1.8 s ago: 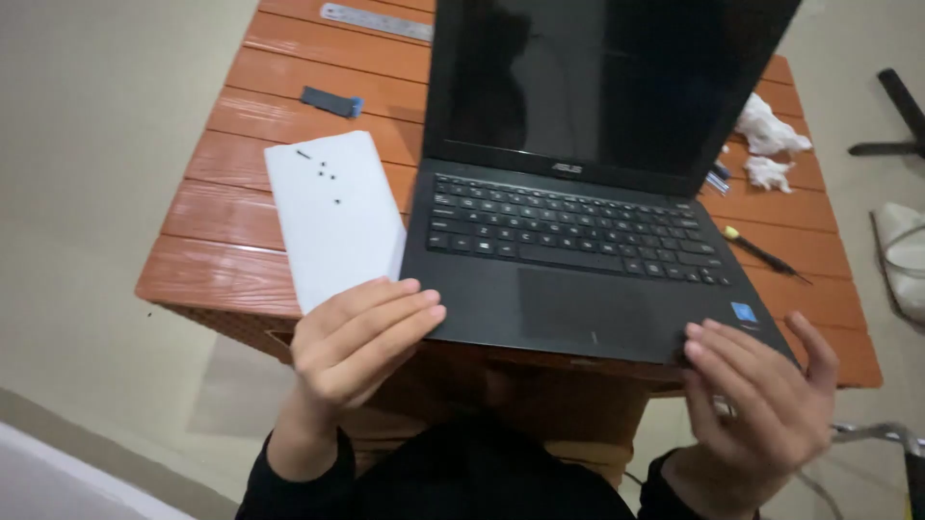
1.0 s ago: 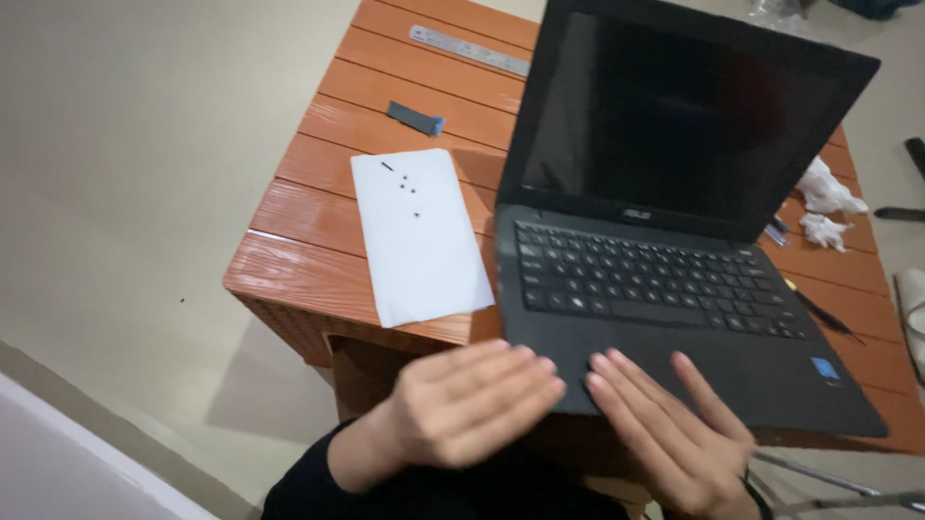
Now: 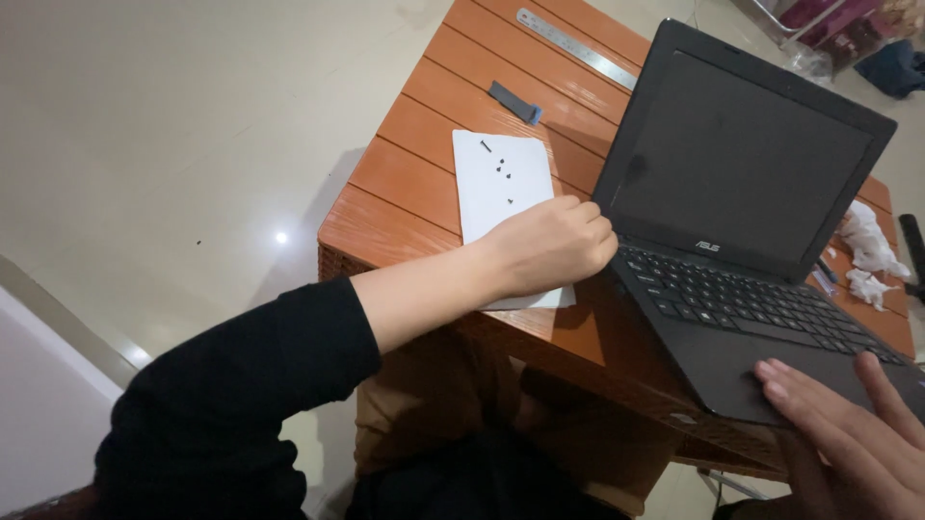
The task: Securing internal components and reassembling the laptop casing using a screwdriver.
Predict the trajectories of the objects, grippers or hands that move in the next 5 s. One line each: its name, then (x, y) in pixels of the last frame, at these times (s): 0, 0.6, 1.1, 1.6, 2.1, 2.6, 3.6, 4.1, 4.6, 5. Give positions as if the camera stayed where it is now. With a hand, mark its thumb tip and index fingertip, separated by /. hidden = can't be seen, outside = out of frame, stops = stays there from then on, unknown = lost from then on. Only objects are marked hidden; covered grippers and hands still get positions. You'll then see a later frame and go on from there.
black ASUS laptop: (723, 263) (726, 261) (732, 269) (758, 272) (814, 300) (813, 301) (916, 334) (860, 316) (848, 314) (874, 325)
left hand: (582, 228)/(577, 255) (591, 231)/(584, 255) (589, 235)/(585, 258) (654, 367)/(694, 341) (628, 400)/(658, 372) (602, 360)/(649, 342) (898, 515)/(894, 507) (920, 503)/(923, 506) (917, 502)/(918, 503) (923, 506)/outside
right hand: (775, 433)/(758, 383) (778, 431)/(761, 376) (649, 385)/(671, 366) (658, 396)/(667, 380) (830, 501)/outside (922, 491)/(919, 482) (888, 424)/(911, 402) (864, 374)/(865, 390) (849, 357)/(856, 379) (868, 373)/(874, 402)

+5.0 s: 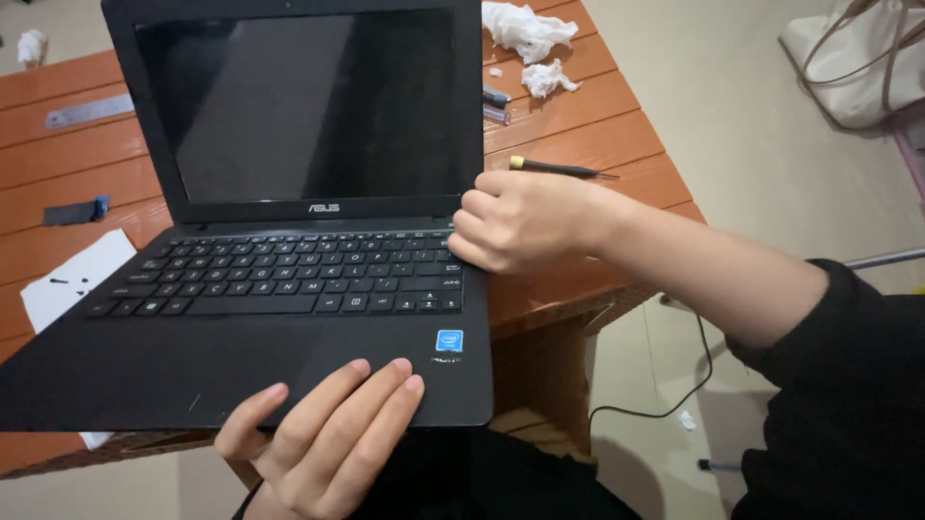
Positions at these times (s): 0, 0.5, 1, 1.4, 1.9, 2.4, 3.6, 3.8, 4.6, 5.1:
black ASUS laptop: (296, 231) (298, 232) (293, 233) (291, 233) (300, 231) (290, 239) (223, 301) (220, 302) (204, 279) (224, 278)
left hand: (397, 391)/(414, 379) (388, 396)/(412, 384) (399, 398)/(413, 386) (397, 393)/(412, 388) (382, 414)/(405, 395) (365, 417)/(397, 401) (372, 359)/(382, 354) (372, 360)/(390, 348) (278, 286)/(317, 240) (271, 307)/(288, 250)
right hand: (464, 219)/(499, 237) (468, 222)/(503, 242) (462, 265)/(504, 281) (497, 237)/(521, 217) outside (493, 21)/outside (485, 328)/(431, 333) (472, 377)/(425, 313) (427, 315)/(397, 291) (435, 320)/(398, 293)

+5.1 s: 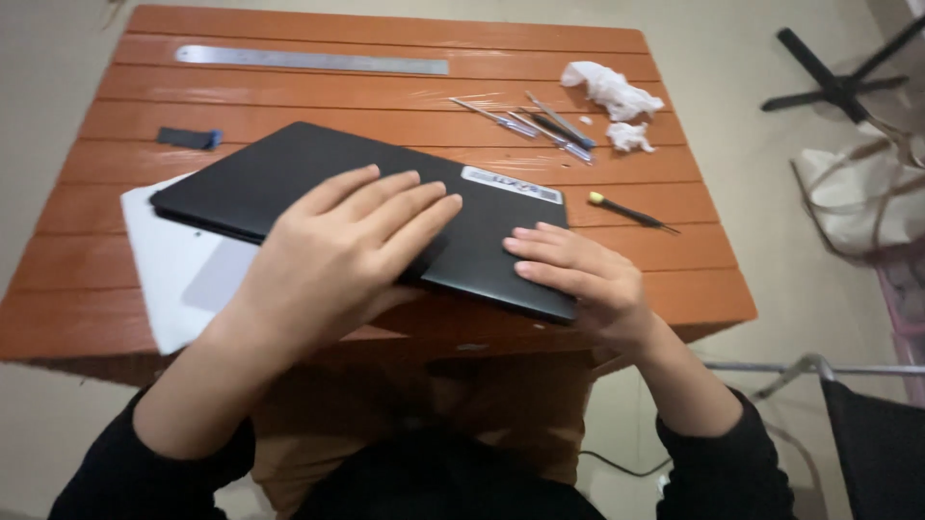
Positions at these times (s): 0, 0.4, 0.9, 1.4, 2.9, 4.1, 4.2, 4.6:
black ASUS laptop: (383, 217) (383, 217) (367, 234) (366, 237) (369, 215) (323, 206) (332, 204) (458, 187)
left hand: (408, 253)/(448, 207) (314, 294)/(309, 283) (337, 285)/(327, 282) (303, 305)/(322, 288) (235, 270)/(210, 272) (113, 227)/(125, 222) (127, 232)/(130, 226) (187, 206)/(199, 174)
right hand: (551, 297)/(517, 269) (579, 339)/(524, 265) (544, 305)/(525, 280) (546, 325)/(527, 282) (478, 300)/(483, 295) (499, 270)/(508, 277) (509, 264)/(520, 271) (583, 219)/(594, 228)

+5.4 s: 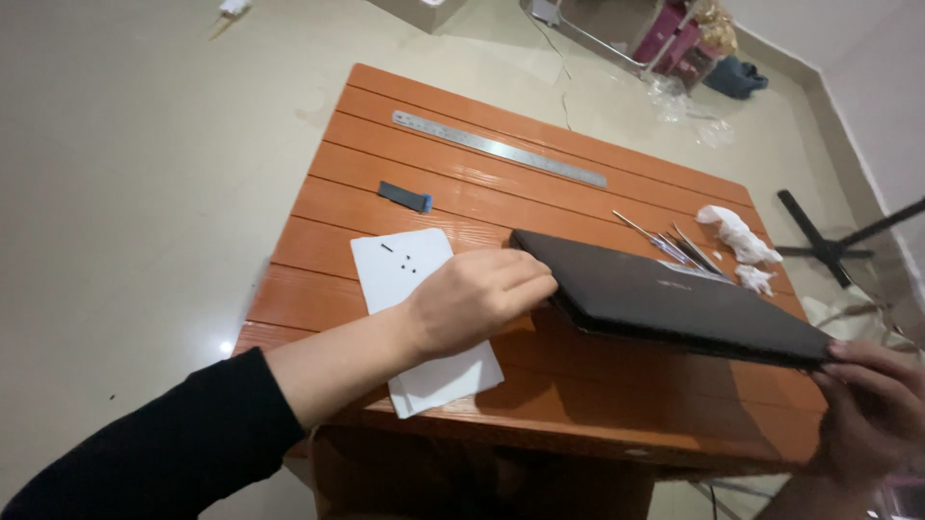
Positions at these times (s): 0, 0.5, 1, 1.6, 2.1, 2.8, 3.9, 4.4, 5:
black ASUS laptop: (668, 300) (652, 310) (686, 307) (695, 315) (687, 326) (724, 323) (736, 324) (778, 223) (704, 313)
left hand: (530, 277)/(538, 289) (634, 388)/(643, 367) (722, 369)/(700, 356) (739, 389)/(768, 333) (713, 361)/(709, 341) (715, 318)/(723, 319) (636, 255)/(687, 231) (768, 219)/(736, 200) (762, 360)/(694, 320)
right hand: (811, 360)/(832, 370) (790, 389)/(799, 393) (798, 389)/(798, 396) (811, 398)/(808, 402) (810, 397)/(825, 360) (865, 399)/(861, 369) (895, 447)/(901, 400) outside (679, 207)/(659, 206)

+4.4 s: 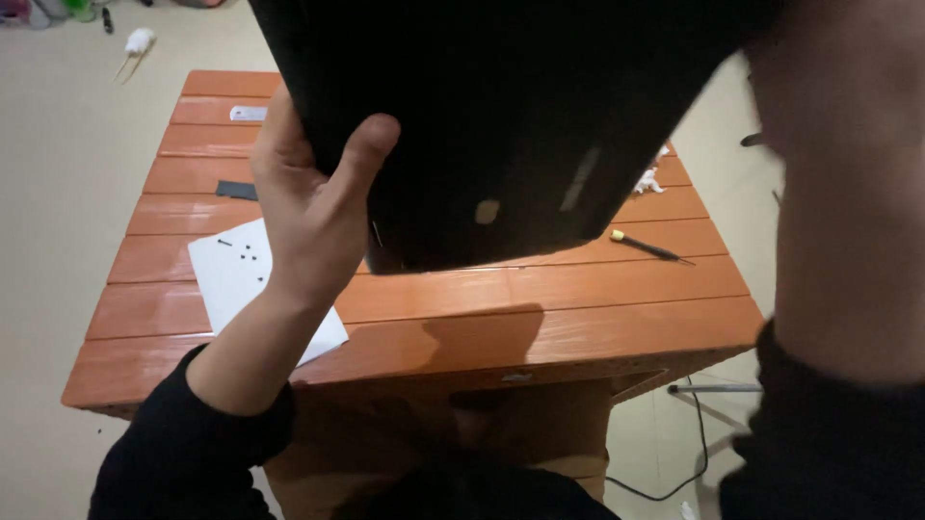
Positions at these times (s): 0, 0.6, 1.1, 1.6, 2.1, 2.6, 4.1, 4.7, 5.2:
black ASUS laptop: (499, 116) (511, 226) (467, 251) (441, 252) (437, 247) (447, 248) stops
black screwdriver with yellow cap: (649, 248) hidden hidden hidden hidden hidden (629, 113) (426, 136) (202, 162)
left hand: (384, 117)/(359, 107) (473, 259)/(464, 236) (417, 295)/(426, 269) (392, 325)/(376, 296) (392, 338)/(379, 299) (427, 391)/(415, 310) (274, 159)/(278, 143) (234, 192)/(231, 172) (258, 201)/(221, 104)
right hand: (722, 43)/(714, 27) (484, 125)/(490, 128) (457, 156)/(465, 158) (429, 158)/(434, 150) (425, 158)/(429, 148) (441, 162)/(449, 153) (644, 111)/(654, 102) (616, 134)/(616, 150) (265, 170)/(265, 143)

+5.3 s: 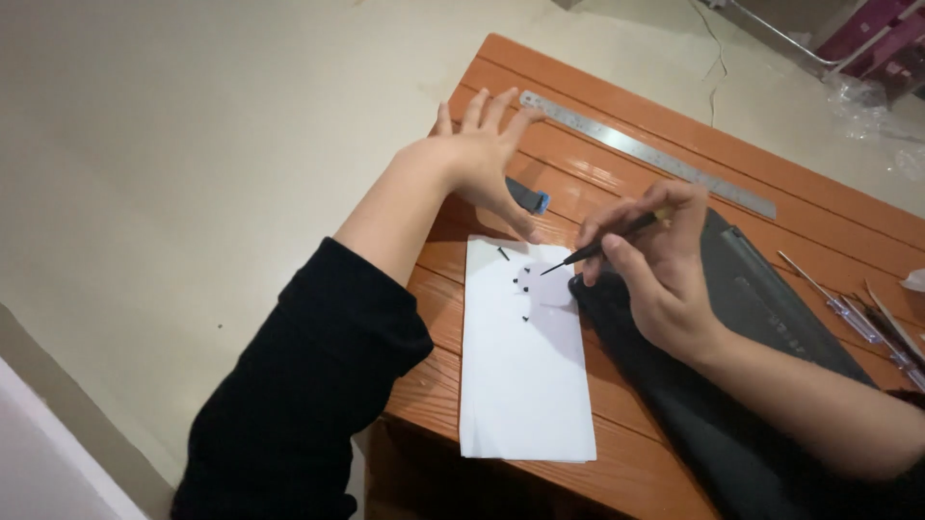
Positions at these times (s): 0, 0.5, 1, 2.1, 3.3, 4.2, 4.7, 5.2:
black screwdriver with yellow cap: (610, 238) (598, 245) (591, 244) (561, 275) outside (805, 442) (802, 443) (794, 447)
left hand: (536, 249)/(547, 111) (519, 265)/(550, 116) (515, 267)/(551, 120) (506, 261)/(544, 135) (529, 220)/(551, 122) (589, 233)/(594, 195) stops
right hand: (615, 234)/(646, 217) (593, 245)/(621, 230) (588, 246)/(613, 231) (557, 267)/(549, 270) (885, 361)/(884, 365) (793, 395)/(770, 400) (788, 399)/(770, 403) (777, 402)/(766, 402)

